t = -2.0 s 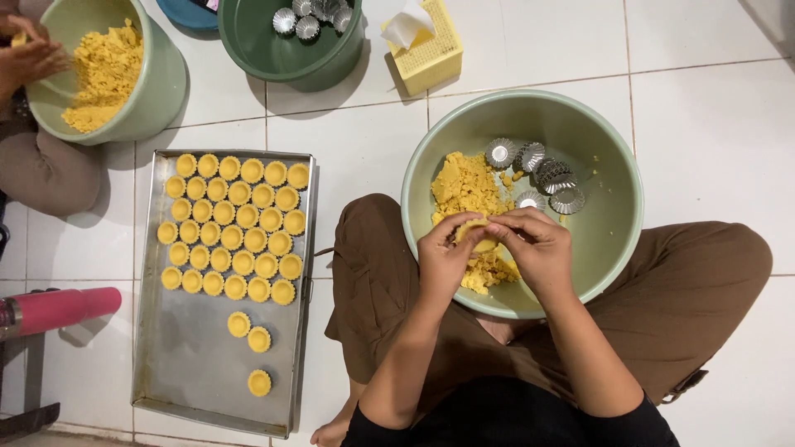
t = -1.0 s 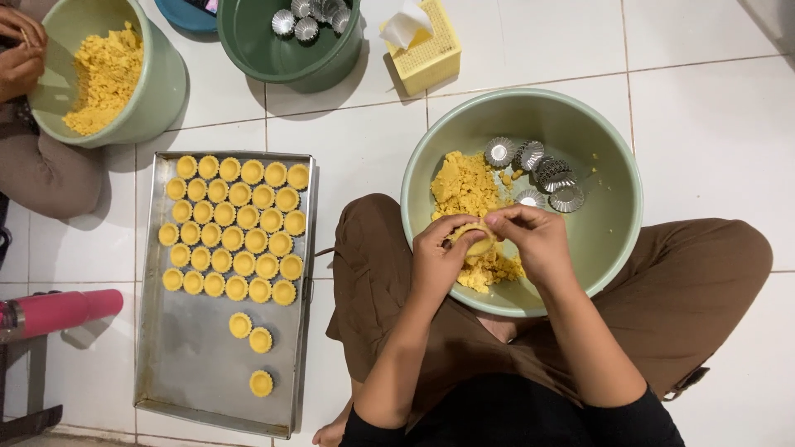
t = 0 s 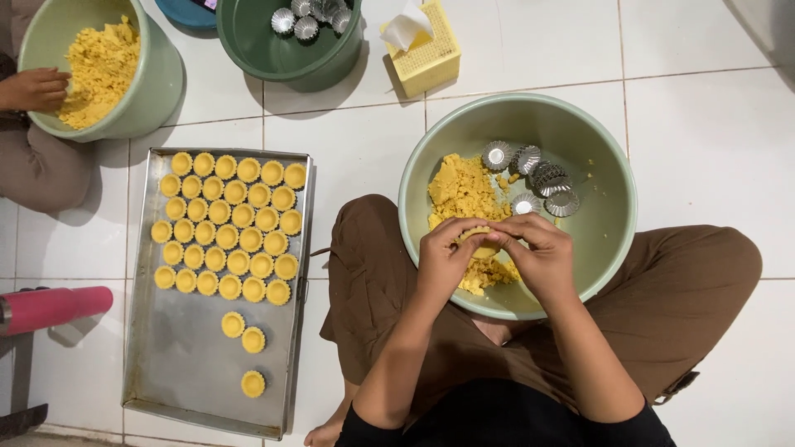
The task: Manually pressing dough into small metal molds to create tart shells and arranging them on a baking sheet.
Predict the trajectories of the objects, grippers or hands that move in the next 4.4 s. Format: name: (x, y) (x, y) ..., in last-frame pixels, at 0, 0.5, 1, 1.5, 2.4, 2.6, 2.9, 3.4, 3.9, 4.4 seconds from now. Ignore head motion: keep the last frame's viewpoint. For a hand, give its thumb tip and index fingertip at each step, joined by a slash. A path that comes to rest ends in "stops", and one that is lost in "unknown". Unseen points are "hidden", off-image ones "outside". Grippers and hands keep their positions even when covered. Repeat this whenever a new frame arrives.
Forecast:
small fluted metal tart mold with dough: (479, 241) (478, 235) (484, 236) (489, 241) (492, 241) (488, 238) (489, 246) (488, 243) (481, 243) (492, 267)
left hand: (482, 232)/(485, 219) (481, 228)/(480, 214) (484, 233)/(479, 219) (488, 240)/(489, 230) (494, 241)/(489, 223) (489, 235)/(486, 222) (488, 243)/(493, 232) (489, 236)/(486, 224) (433, 214)/(461, 222) (471, 239)/(504, 215)
right hand: (490, 232)/(495, 222) (493, 233)/(495, 222) (494, 234)/(500, 223) (485, 238)/(493, 233) (508, 227)/(509, 222) (498, 238)/(500, 227) (496, 234)/(495, 232) (496, 233)/(498, 226) (523, 220)/(513, 226) (490, 211)/(463, 207)

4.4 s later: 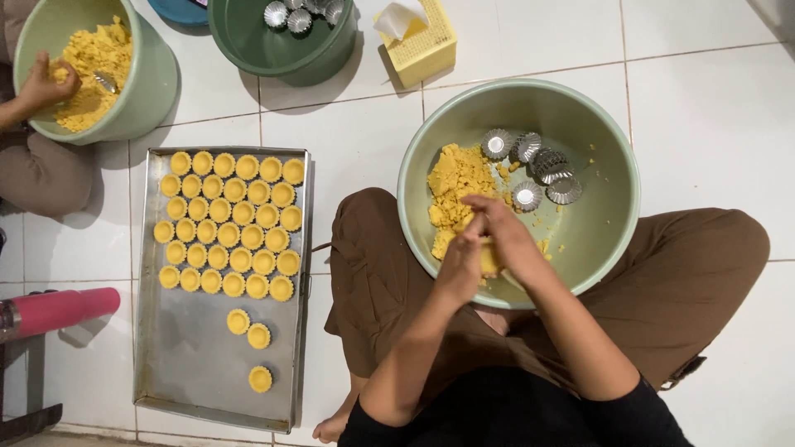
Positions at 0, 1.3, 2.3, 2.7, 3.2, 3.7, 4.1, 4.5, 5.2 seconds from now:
small fluted metal tart mold with dough: (487, 257) (189, 330) (220, 345) stops
small fluted metal tart mold: (527, 195) (527, 195) (530, 199) (507, 187) (498, 197) (486, 209) (495, 215) (503, 222) (507, 230)
left hand: (468, 231)/(501, 206) (204, 321)/(186, 326) (518, 200)/(523, 184) (503, 182)/(500, 178) (469, 187)/(502, 194) (452, 179)/(486, 195) (500, 211)/(486, 211) (500, 217)/(495, 215) (505, 227)/(495, 218)
right hand: (486, 202)/(459, 200) (514, 282)/(520, 265) (511, 295)/(519, 296) (507, 299)/(526, 304) (484, 204)/(477, 196) (485, 223)/(495, 207) (499, 226)/(505, 213) (506, 229)/(510, 218) (505, 233)/(506, 227)

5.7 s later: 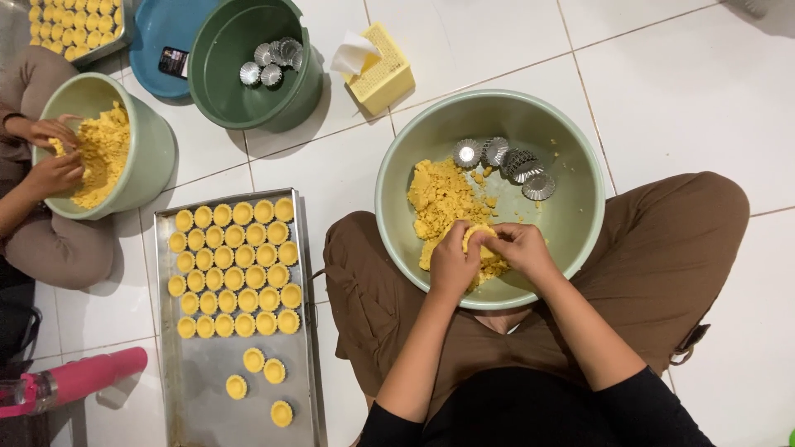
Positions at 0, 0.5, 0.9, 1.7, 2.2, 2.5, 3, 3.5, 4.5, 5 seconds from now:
right hand: (484, 240)/(485, 237) (489, 237)/(486, 235) (485, 242)/(482, 235) (486, 244)/(486, 241) (486, 243)/(487, 242) (485, 241)/(490, 244) (488, 243)/(500, 215) stops

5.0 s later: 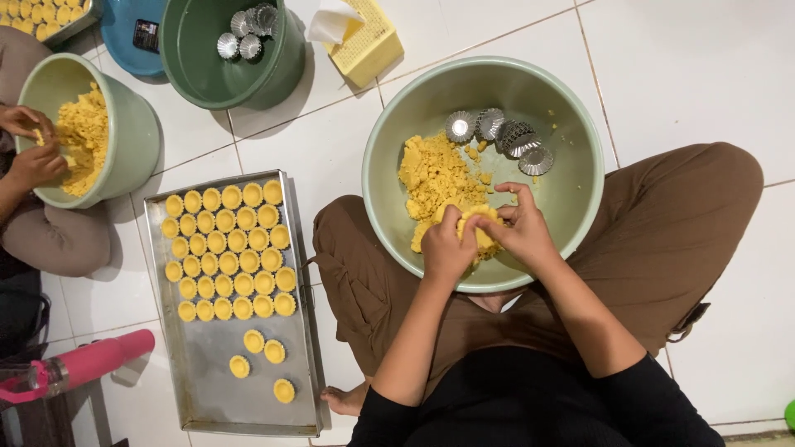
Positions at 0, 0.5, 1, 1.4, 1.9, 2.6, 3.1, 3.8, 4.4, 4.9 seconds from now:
small fluted metal tart mold: (477, 221) (476, 223) (473, 224) hidden hidden (453, 225) (455, 232) (466, 223) hidden hidden
left hand: (477, 218)/(462, 222) (472, 217)/(458, 220) (471, 217)/(463, 219) (449, 206)/(458, 207) (457, 223)/(460, 213) (461, 225)/(461, 213) (460, 232)/(464, 219) (470, 224)/(473, 209) (459, 226)/(468, 218) (456, 227)/(469, 222)
right hand: (479, 223)/(496, 193) (478, 227)/(497, 193) (482, 228)/(492, 198) (439, 248)/(440, 228) (446, 243)/(428, 213) (470, 230)/(462, 203) (465, 230)/(459, 205) (488, 216)/(478, 184) (448, 261)/(431, 228) (447, 263)/(436, 232)

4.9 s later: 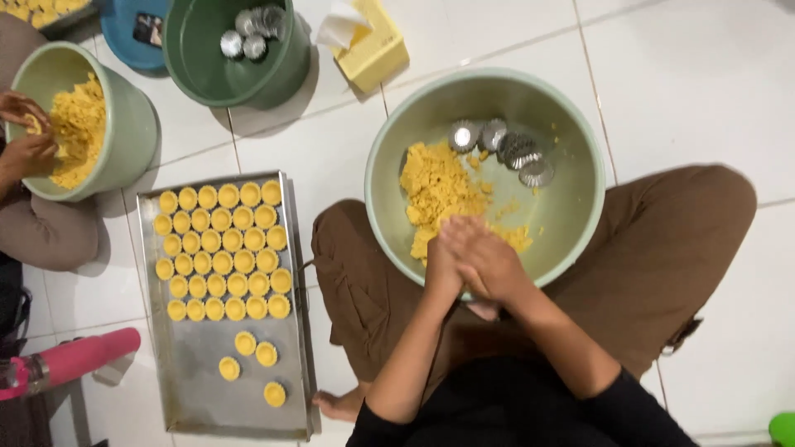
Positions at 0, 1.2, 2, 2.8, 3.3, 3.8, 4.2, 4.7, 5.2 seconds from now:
left hand: (458, 234)/(470, 229) (473, 236)/(473, 226) (474, 231)/(473, 220) (468, 231)/(467, 221) (471, 232)/(472, 225) (475, 237)/(482, 223) (473, 229)/(471, 213) (471, 231)/(466, 218) (475, 230)/(473, 216)
right hand: (448, 269)/(438, 238) (488, 223)/(482, 216) (478, 231)/(479, 218) (477, 247)/(467, 224) (498, 215)/(493, 201) (479, 235)/(484, 230) (481, 230)/(484, 221) (479, 235)/(482, 222) (487, 230)/(488, 222)

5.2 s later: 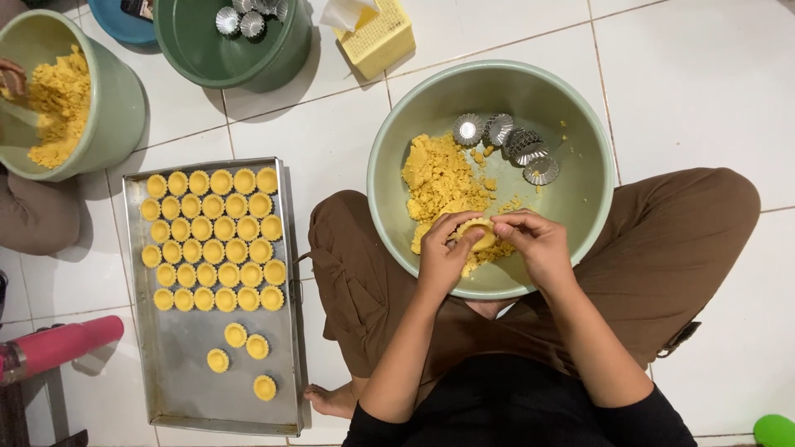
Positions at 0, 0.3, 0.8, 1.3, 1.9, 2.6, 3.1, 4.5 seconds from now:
left hand: (482, 228)/(480, 213) (481, 232)/(488, 222) (486, 233)/(485, 218) (485, 236)/(486, 223) (481, 228)/(479, 211) (477, 223)/(471, 214) (484, 231)/(482, 218) (457, 222)/(461, 216)

